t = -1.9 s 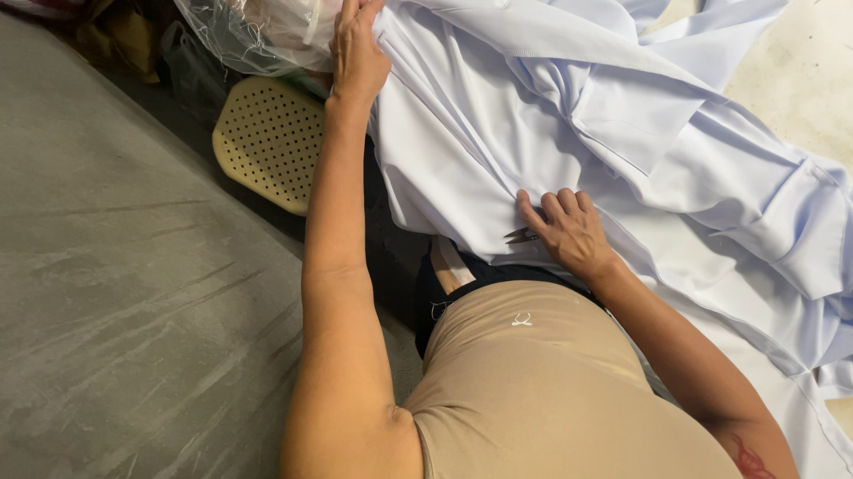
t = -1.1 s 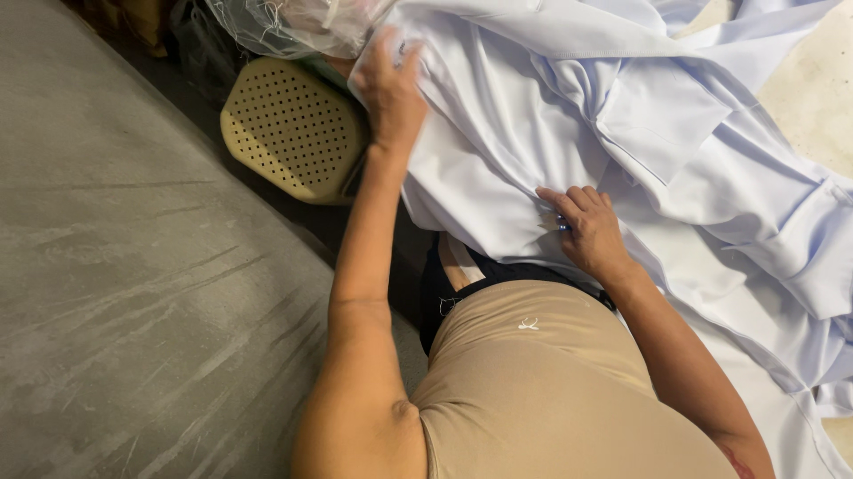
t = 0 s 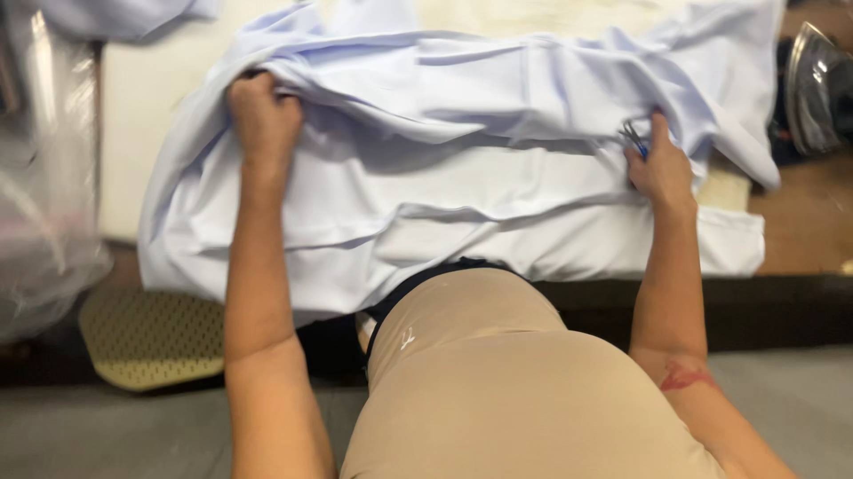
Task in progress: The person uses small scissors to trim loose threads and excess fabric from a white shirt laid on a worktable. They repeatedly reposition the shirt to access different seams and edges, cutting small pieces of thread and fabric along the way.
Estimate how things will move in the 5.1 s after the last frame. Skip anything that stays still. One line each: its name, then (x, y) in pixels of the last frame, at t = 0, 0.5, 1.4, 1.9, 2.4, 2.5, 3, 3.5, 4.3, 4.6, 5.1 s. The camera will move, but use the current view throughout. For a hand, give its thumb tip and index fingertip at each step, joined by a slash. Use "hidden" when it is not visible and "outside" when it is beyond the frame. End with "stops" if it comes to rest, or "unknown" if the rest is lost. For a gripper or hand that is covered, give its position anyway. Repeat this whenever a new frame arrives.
white shirt: (453, 153) (470, 130) (481, 138) (427, 125) (405, 118) (375, 118) (383, 122) (499, 136) (500, 144) stops
small blue thread scissors: (636, 141) (734, 69) (696, 271) (655, 262) (653, 140) (673, 170) (754, 297) (677, 294) (675, 279) stops
left hand: (286, 87)/(287, 73) (319, 16)/outside (341, 174)/(316, 119) (206, 116)/(168, 86) (499, 142)/(495, 102) (486, 133)/(480, 90) (486, 134)/(480, 92) (651, 262)/(650, 250) (658, 246)/(652, 245) (658, 249)/(652, 249) (664, 244)/(658, 244)
right hand: (627, 147)/(651, 114) (760, 86)/(779, 61) (694, 280)/(698, 264) (657, 280)/(662, 275) (652, 184)/(648, 171) (677, 188)/(674, 177) (750, 279)/(754, 287) (672, 286)/(682, 289) (670, 273)/(679, 279) stops

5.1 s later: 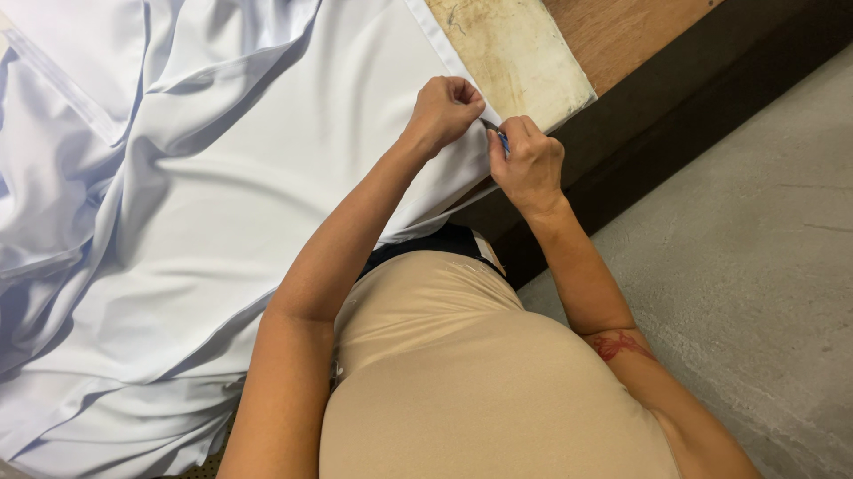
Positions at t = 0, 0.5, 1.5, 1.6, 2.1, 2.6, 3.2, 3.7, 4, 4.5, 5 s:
white shirt: (187, 213) (184, 231) (202, 240) (196, 240) (191, 281) (220, 268) (192, 315) (195, 305) (184, 303) (194, 297) (178, 320)
small blue thread scissors: (498, 136) (543, 115) (570, 40) (569, 41) (506, 86) (462, 35) (349, 143) (112, 329) (133, 317) (142, 365) (131, 368)
left hand: (480, 102)/(475, 107) (416, 182)/(429, 164) (210, 402)/(141, 413) (211, 403)/(151, 414) (198, 418)/(148, 415) (111, 382)/(95, 368) (150, 348)/(116, 358) (105, 368)/(108, 368) (112, 359)/(93, 371) (108, 366)/(116, 365) (98, 386)/(104, 388)
right hand: (492, 132)/(504, 135) (512, 127)/(536, 114) (556, 67)/(552, 54) (556, 65)/(552, 52) (497, 91)/(481, 68) (464, 61)/(445, 33) (343, 151)/(342, 146) (98, 326)/(122, 327) (98, 322)/(126, 325) (116, 359)/(145, 372) (109, 360)/(133, 378)

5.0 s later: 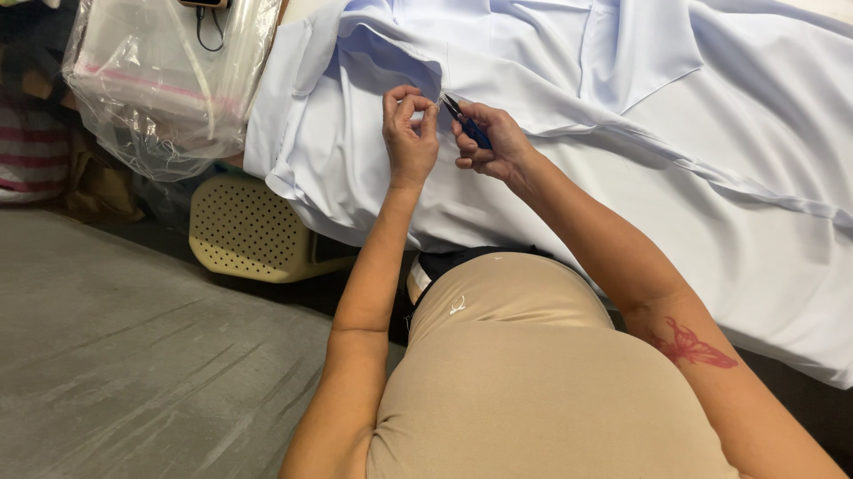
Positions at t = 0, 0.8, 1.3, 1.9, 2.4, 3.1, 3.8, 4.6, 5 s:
white shirt: (560, 140) (558, 139) (559, 138) (556, 143) (547, 141) (536, 137) (599, 141) (583, 129) (572, 130)
small blue thread scissors: (465, 122) (466, 119) (470, 117) (462, 138) (459, 136) (516, 57) (477, 77) (495, 64) (469, 101)
left hand: (430, 105)/(432, 110) (424, 96)/(428, 101) (420, 112)/(415, 102) (426, 116)/(422, 122) (366, 128)/(369, 129) (439, 95)/(440, 79) (469, 115)/(465, 84) (435, 98)/(439, 97) (432, 84)/(438, 93)
right hand: (465, 104)/(459, 128) (461, 98)/(460, 124) (466, 96)/(462, 125) (458, 121)/(458, 146) (456, 117)/(459, 141) (513, 65)/(506, 48) (469, 81)/(478, 79) (479, 68)/(489, 72) (459, 108)/(471, 100)

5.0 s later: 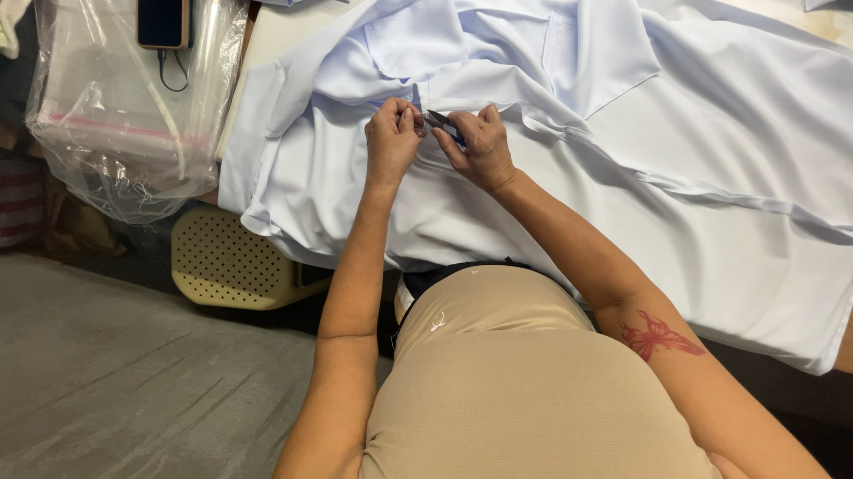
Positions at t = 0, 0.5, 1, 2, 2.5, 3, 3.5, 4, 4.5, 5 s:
white shirt: (546, 153) (549, 155) (550, 158) (547, 154) (541, 154) (539, 156) (529, 162) (530, 158) (539, 154) (536, 153)
small blue thread scissors: (446, 125) (450, 118) (449, 118) (440, 116) (437, 107) (440, 107) (512, 86) (515, 90) (444, 143) (439, 142)
left hand: (411, 108)/(417, 116) (412, 98)/(419, 108) (411, 96)/(420, 105) (413, 94)/(421, 105) (413, 95)/(422, 106) (406, 96)/(413, 105) (378, 157)/(372, 117) (423, 110)/(422, 117) (419, 106)/(420, 112) (415, 110)/(418, 117)
right hand: (436, 132)/(448, 124) (438, 123)/(447, 119) (436, 121)/(445, 119) (435, 122)/(446, 116) (435, 116)/(450, 120) (441, 115)/(455, 119) (508, 87)/(509, 99) (512, 89)/(513, 103) (446, 121)/(440, 147) (435, 119)/(434, 142)

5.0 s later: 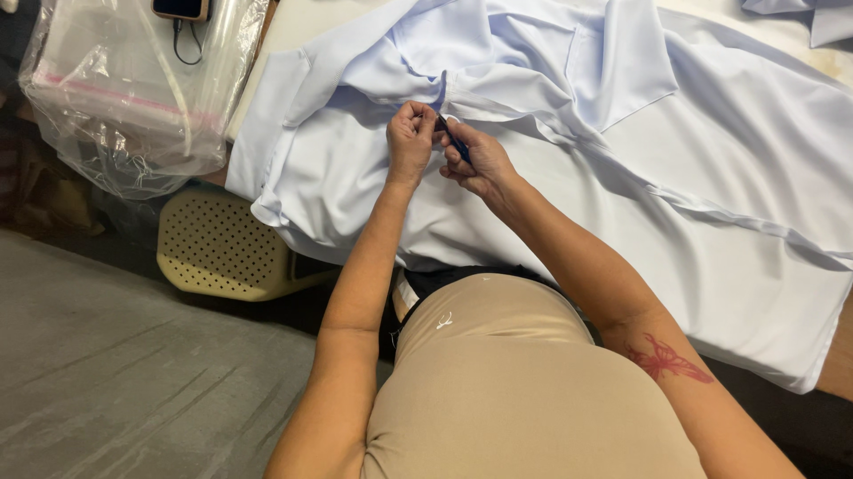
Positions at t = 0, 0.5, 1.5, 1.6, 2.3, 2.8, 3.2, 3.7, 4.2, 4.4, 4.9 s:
white shirt: (546, 160) (593, 162) (590, 141) (589, 153) (591, 169) (580, 169) (574, 185) (576, 181) (586, 167) (590, 168) (593, 167)
small blue thread scissors: (454, 140) (564, 166) (763, 214) (685, 178) (597, 134) (595, 140) (560, 131) (561, 129) (611, 139) (621, 135) (609, 141)
left hand: (432, 107)/(433, 115) (230, 87)/(230, 84) (523, 131)/(538, 115) (533, 130)/(547, 120) (548, 138)/(562, 135) (541, 110)/(539, 109) (542, 105)/(540, 105) (542, 102)/(539, 104) (516, 138)/(522, 128) (554, 125)/(549, 116) (551, 107)/(545, 111)
right hand: (452, 117)/(450, 140) (670, 198)/(657, 205) (748, 203)/(754, 204) (673, 170)/(677, 167) (592, 132)/(590, 138) (579, 137)/(584, 139) (550, 130)/(561, 133) (550, 127)/(558, 131) (604, 137)/(602, 145) (620, 130)/(615, 139) (594, 137)/(602, 140)

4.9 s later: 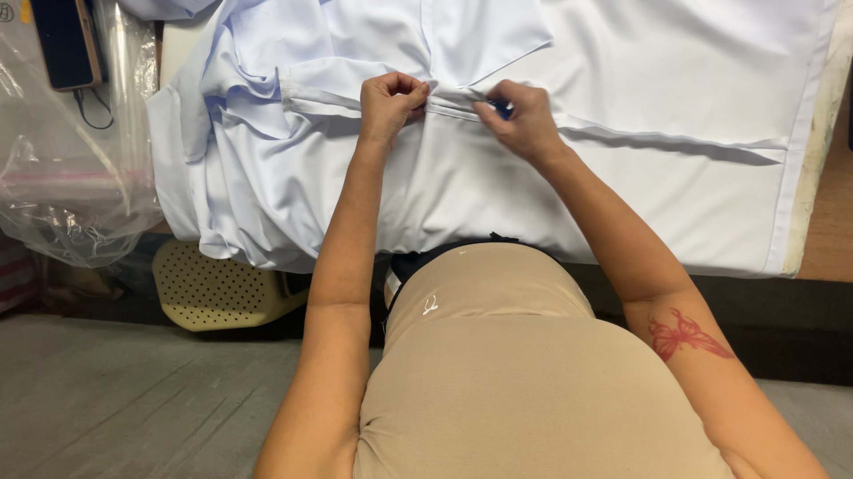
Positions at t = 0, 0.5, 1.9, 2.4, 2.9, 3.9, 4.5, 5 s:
white shirt: (480, 140) (466, 153) (455, 111) (438, 129) (465, 125) (461, 122) (463, 114) (455, 106)
small blue thread scissors: (494, 104) (445, 106) (754, 206) (739, 222) (728, 178) (729, 193) (735, 190) (758, 141)
left hand: (428, 85)/(424, 91) (426, 86)/(421, 92) (359, 134)/(332, 63) (289, 125)/(288, 112) (691, 191)/(681, 178) (689, 165)/(682, 169) (695, 177)/(688, 178) (679, 139)/(683, 135)
right hand: (476, 106)/(488, 105) (436, 110)/(449, 109) (741, 193)/(763, 203) (723, 219)/(737, 226) (710, 180)/(726, 184) (717, 186)/(733, 192) (727, 185)/(741, 191) (746, 132)/(760, 139)

